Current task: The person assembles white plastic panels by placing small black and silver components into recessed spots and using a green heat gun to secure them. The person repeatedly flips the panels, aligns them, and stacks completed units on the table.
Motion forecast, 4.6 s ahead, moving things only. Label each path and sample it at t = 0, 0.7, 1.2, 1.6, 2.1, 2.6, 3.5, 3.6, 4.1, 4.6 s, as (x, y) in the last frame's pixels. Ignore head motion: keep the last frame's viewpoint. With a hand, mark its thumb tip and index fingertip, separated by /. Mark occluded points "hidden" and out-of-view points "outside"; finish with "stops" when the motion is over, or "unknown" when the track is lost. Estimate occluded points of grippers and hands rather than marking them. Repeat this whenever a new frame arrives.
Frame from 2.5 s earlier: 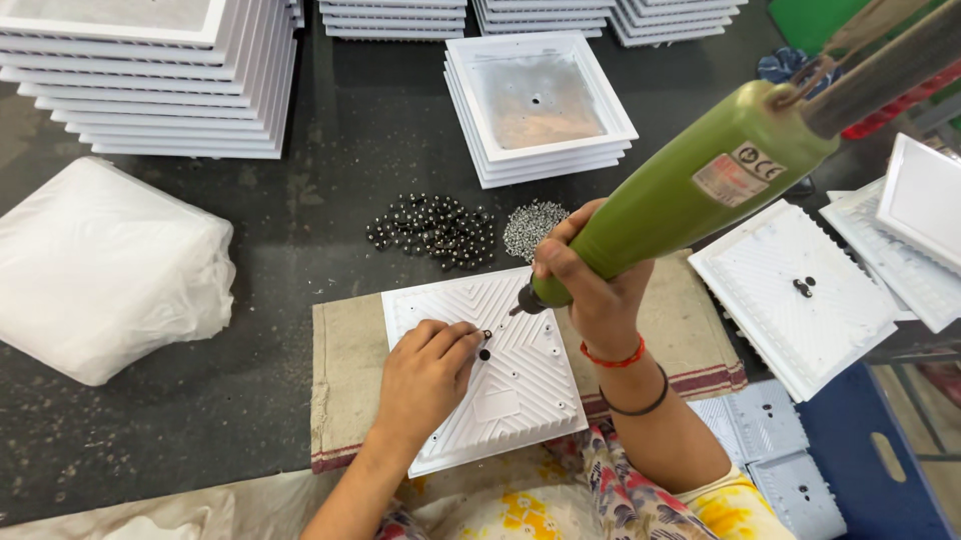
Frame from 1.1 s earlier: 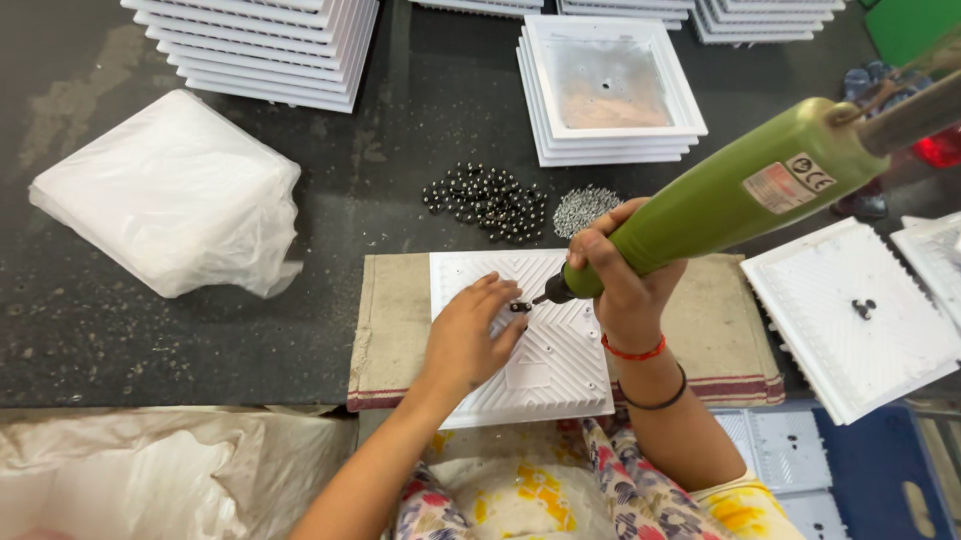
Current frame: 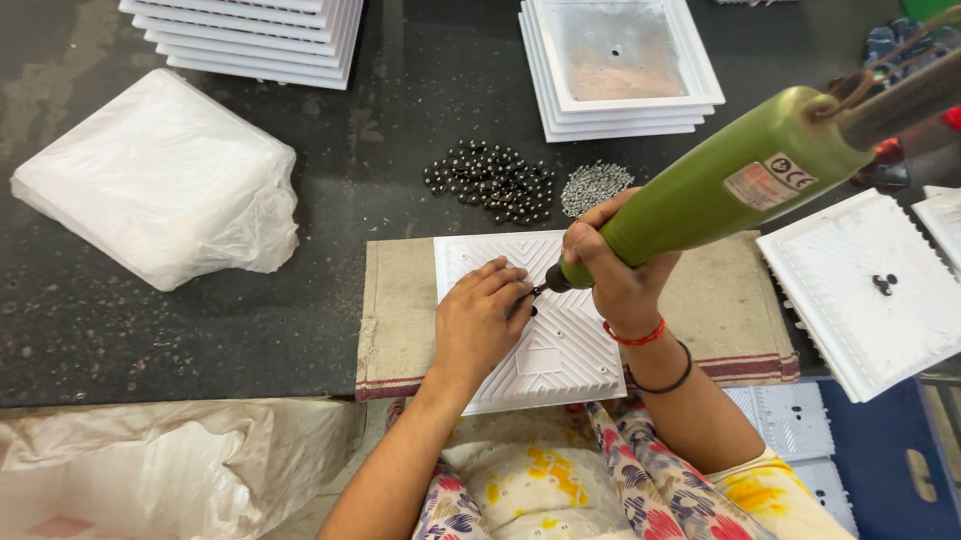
green electric screwdriver: (713, 183) (705, 180) (701, 178) (683, 147) (839, 151) (869, 115) (843, 171) stops
white square panel housing: (529, 320) (531, 323) (531, 321) (531, 326) (535, 330) (537, 322) (539, 383) (532, 360) (521, 321) (532, 309)
left hand: (526, 297)/(525, 286) (487, 282)/(495, 260) (486, 282)/(494, 261) (509, 315)/(494, 271) (457, 395)/(481, 325) (450, 377)/(475, 314) (482, 312)/(485, 287) (478, 280)/(474, 255) (463, 282)/(426, 245) (426, 293)/(397, 248)
right hand: (577, 226)/(596, 219) (570, 225)/(592, 211) (565, 227)/(586, 213) (562, 223)/(583, 208) (760, 164)/(791, 144) (843, 220)/(863, 185) (632, 347)/(640, 313) (608, 329)/(612, 301) (585, 299)/(601, 260) (609, 316)/(632, 269)

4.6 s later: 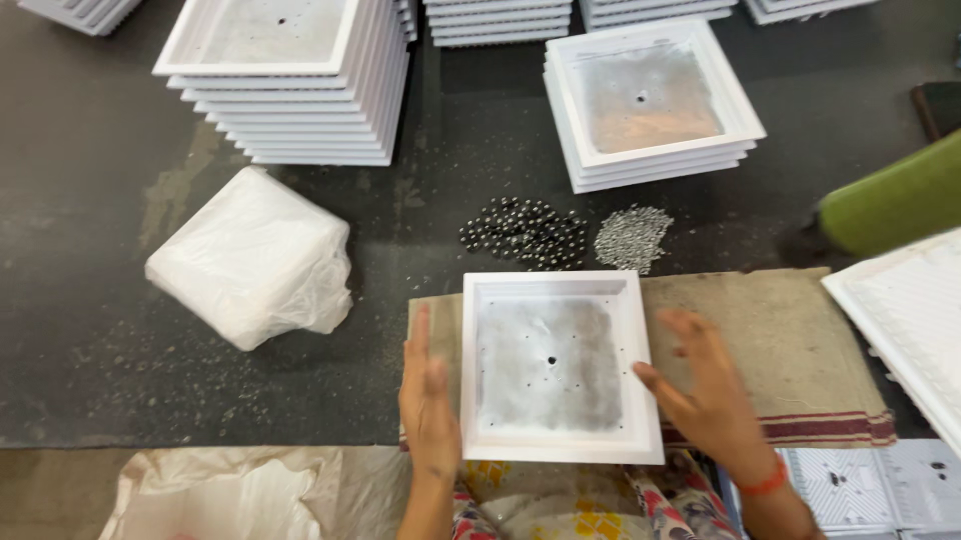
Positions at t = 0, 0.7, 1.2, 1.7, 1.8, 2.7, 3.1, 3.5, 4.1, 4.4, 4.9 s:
clear plastic bag of sheets: (252, 258) (252, 258) (252, 258) (252, 258) (252, 258) (236, 281) (236, 283) (222, 289) (251, 279) stops
left hand: (445, 362)/(425, 313) (451, 413)/(472, 350) (477, 364)/(453, 317) (491, 357)/(466, 321) (487, 351)/(459, 318) (321, 331)/(283, 331) (254, 313)/(247, 298) (302, 303)/(292, 290) (176, 302)/(153, 298) (188, 310)/(149, 309) (183, 311)/(150, 308)
right hand: (642, 367)/(663, 318) (650, 359)/(657, 341) (625, 337)/(648, 297) (619, 326)/(629, 279) (620, 326)/(632, 284) (647, 315)/(658, 295) (527, 350)/(523, 325) (366, 352)/(334, 340) (329, 319)/(298, 292) (341, 314)/(300, 285) (346, 327)/(321, 295)

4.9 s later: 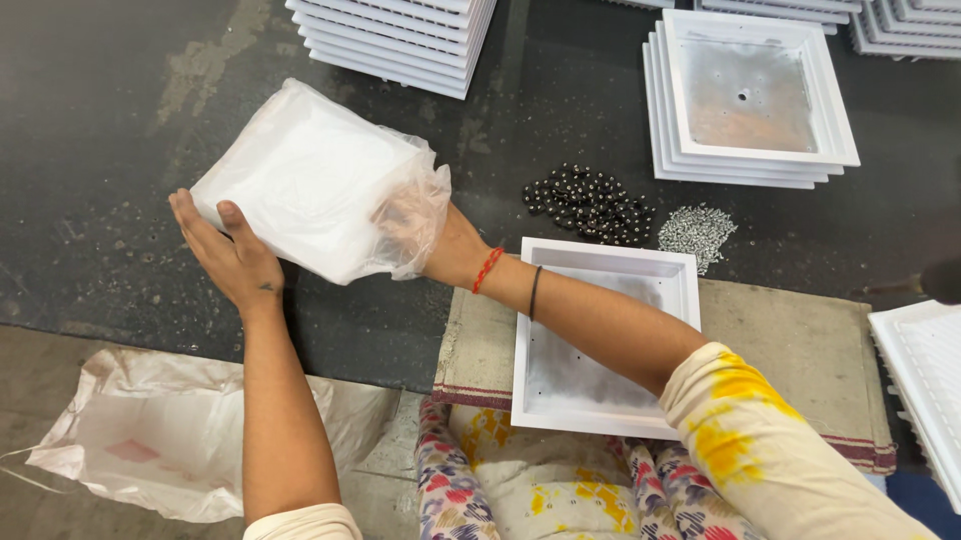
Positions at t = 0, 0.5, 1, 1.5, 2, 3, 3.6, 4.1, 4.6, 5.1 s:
white square diffuser sheet: (330, 187) (370, 218) (464, 285) (524, 424) (290, 195) (595, 358) (614, 422) (630, 453) (636, 359) (650, 341)
white square diffuser sheets: hidden hidden (462, 285) (521, 424) (288, 198) (313, 198) stops
clear plastic bag of sheets: (318, 183) (335, 195) (332, 185) (376, 204) stops
left hand: (227, 203)/(182, 191) (229, 205)/(194, 193) (225, 202)/(200, 194) (394, 390)/(405, 346) (255, 246)/(226, 225) (509, 346)/(524, 312) (518, 407)/(524, 328) (550, 517)/(623, 399) (564, 430)/(579, 340) (497, 312)/(488, 274)
right hand: (394, 261)/(377, 220) (440, 268)/(419, 252) (523, 302)/(502, 299) (604, 456)/(599, 448) (735, 387)/(776, 352) (694, 438)/(718, 391) (711, 437)/(782, 405) (709, 403)/(706, 367) (715, 363)/(735, 311) (717, 362)/(729, 309)

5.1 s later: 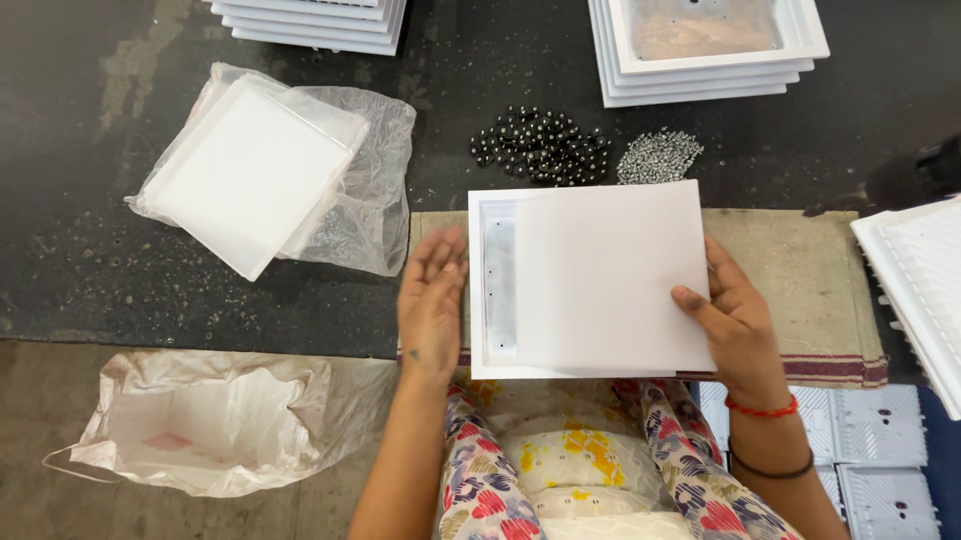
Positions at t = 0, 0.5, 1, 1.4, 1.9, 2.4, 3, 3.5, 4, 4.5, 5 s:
white square panel housing: (556, 282) (568, 278) (560, 281) (562, 283) (556, 239) (672, 255) (676, 297) (629, 315) (631, 314) (634, 310) (638, 308)
white square diffuser sheet: (613, 278) (568, 278) (561, 281) (563, 282) (564, 251) (688, 271) hidden hidden hidden hidden hidden
left hand: (451, 269)/(440, 230) (467, 266)/(456, 229) (467, 268)/(457, 232) (486, 297)/(458, 293) (513, 265)/(490, 222) (597, 279)/(640, 242) (576, 340)/(624, 276) (566, 327)/(553, 286) (567, 324)/(555, 286) (562, 316)/(557, 281) (568, 313)/(559, 280)
right hand: (680, 290)/(691, 233) (624, 283)/(651, 225) (546, 312)/(568, 240) (650, 287)/(658, 257) (586, 327)/(584, 302) (614, 335)/(594, 308) (685, 305)/(681, 269) (825, 245)/(805, 216) (690, 176)/(687, 163) (711, 149)/(704, 146) (878, 170)/(889, 165)

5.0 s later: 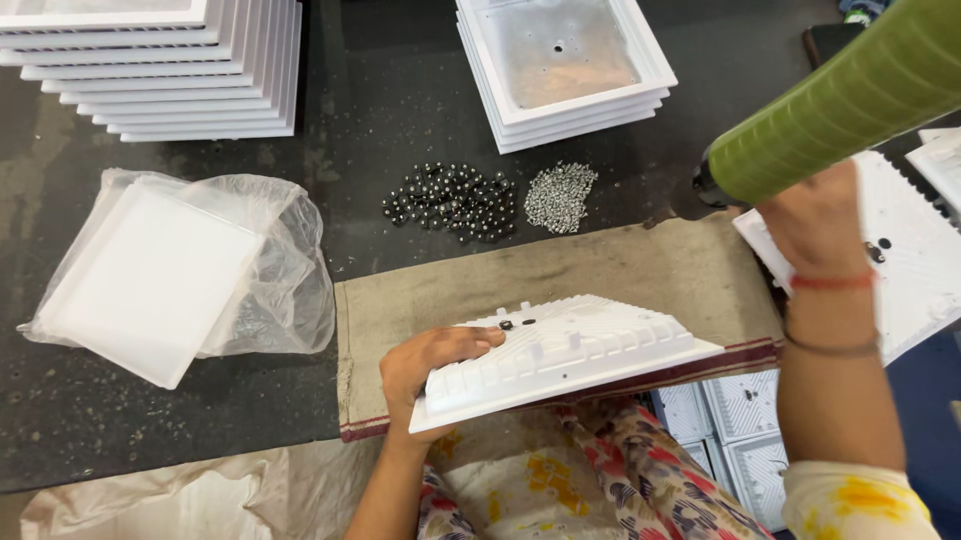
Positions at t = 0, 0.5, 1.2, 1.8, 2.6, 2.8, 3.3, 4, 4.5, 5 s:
green electric screwdriver: (841, 98) (841, 98) (841, 98) (841, 98) (928, 271) (952, 262) (893, 269) (887, 254) outside (889, 241)
white square panel housing: (559, 360) (541, 365) (559, 378) (555, 369) (561, 360) (549, 358) (546, 355) (541, 343) (532, 334) (491, 347)
white square diffuser sheet: hidden hidden hidden hidden hidden hidden hidden hidden (540, 348) (483, 365)
left hand: (492, 379)/(481, 346) (493, 388)/(482, 350) (496, 390)/(482, 355) (497, 399)/(483, 357) (497, 389)/(488, 345) (496, 384)/(486, 340) (510, 380)/(483, 336) (509, 370)/(484, 330) (477, 368)/(448, 330) (361, 404)/(400, 332)
right hand: (746, 195)/(753, 190) (593, 394)/(570, 385) (582, 388)/(574, 389) (607, 387)/(579, 377) (780, 330)/(800, 243) (725, 354)/(751, 276) (690, 350)/(713, 283) (628, 353)/(668, 289) (855, 275)/(852, 159) (558, 417)/(555, 403)

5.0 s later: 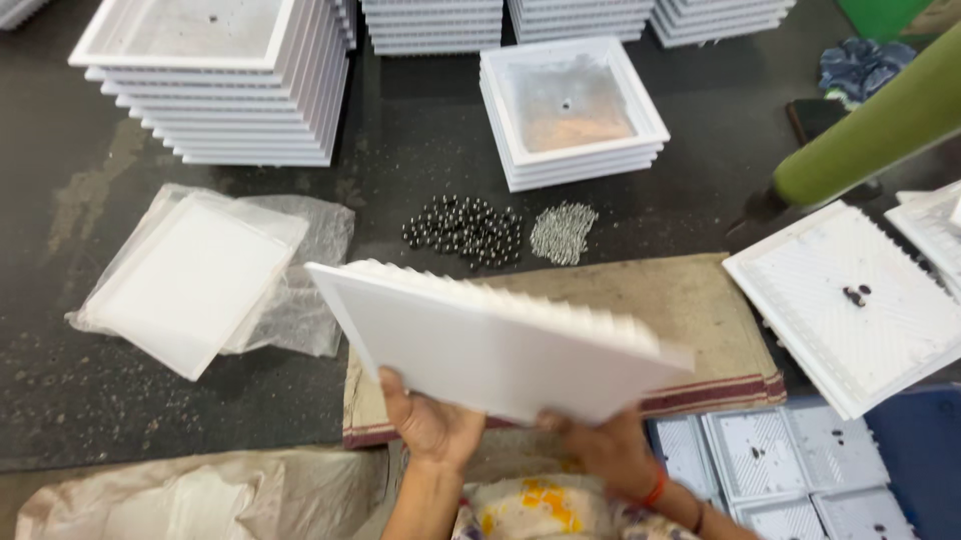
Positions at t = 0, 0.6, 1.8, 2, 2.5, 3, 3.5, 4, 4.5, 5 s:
white square panel housing: (503, 342) (535, 350) (565, 353) (568, 350) (570, 349) (565, 344) (567, 336) (566, 334) (553, 337) (545, 339)
left hand: (388, 378)/(425, 327) (507, 390)/(496, 339) (511, 388)/(496, 351) (511, 386)/(498, 350) (513, 385)/(499, 347) (508, 376)/(496, 339) (512, 373)/(498, 332) (520, 373)/(501, 333) (517, 372)/(499, 334) (514, 367)/(497, 330)
right hand: (562, 410)/(559, 399) (607, 365)/(578, 324) (675, 374)/(675, 341) (675, 359)/(674, 333) (649, 296)/(646, 285) (645, 207)/(646, 196) (620, 217)/(622, 215) (683, 327)/(680, 304) (590, 337)/(569, 328) (586, 360)/(558, 342)

